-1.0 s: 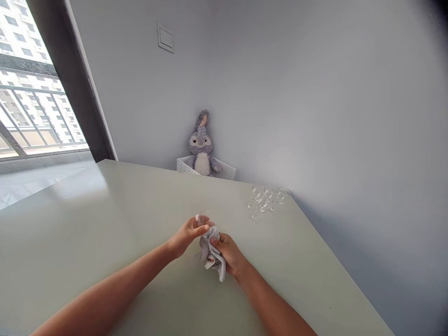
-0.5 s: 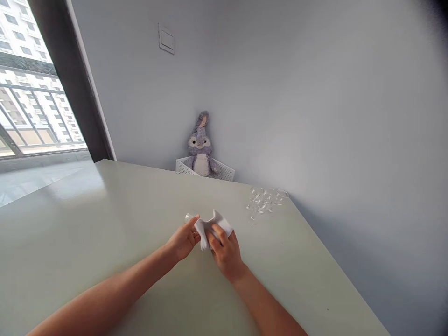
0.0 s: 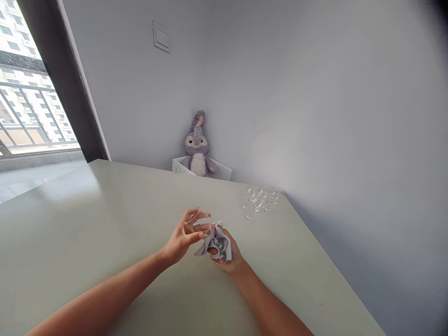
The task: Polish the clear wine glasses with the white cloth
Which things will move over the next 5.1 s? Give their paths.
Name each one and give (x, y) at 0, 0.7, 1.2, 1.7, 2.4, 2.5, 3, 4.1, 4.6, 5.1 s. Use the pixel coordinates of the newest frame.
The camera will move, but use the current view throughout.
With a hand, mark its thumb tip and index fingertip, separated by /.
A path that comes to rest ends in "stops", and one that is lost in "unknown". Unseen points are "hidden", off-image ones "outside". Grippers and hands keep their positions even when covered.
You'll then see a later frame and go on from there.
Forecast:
white cloth: (217, 244) (202, 254) (202, 254) (202, 254) (202, 254) (199, 253) (212, 257) (219, 201) (135, 179) (1, 221)
clear wine glass: (197, 223) (188, 220) (261, 223) (271, 210) (265, 212) stops
left hand: (203, 232)/(200, 213) (200, 230)/(188, 210) (210, 242)/(211, 223) (208, 238)/(209, 235) (195, 227)/(200, 219) (194, 234)/(202, 223) (197, 237)/(195, 236) (229, 216)/(226, 204) (155, 184)/(145, 181) (58, 205)/(41, 208)
right hand: (217, 227)/(210, 233) (220, 230)/(218, 226) (246, 225)/(245, 224) (264, 213)/(262, 217) (231, 233)/(234, 240) (215, 243)/(220, 244) (239, 250)/(240, 248) (243, 247)/(236, 250) (246, 245)/(241, 246) (243, 244)/(238, 246)

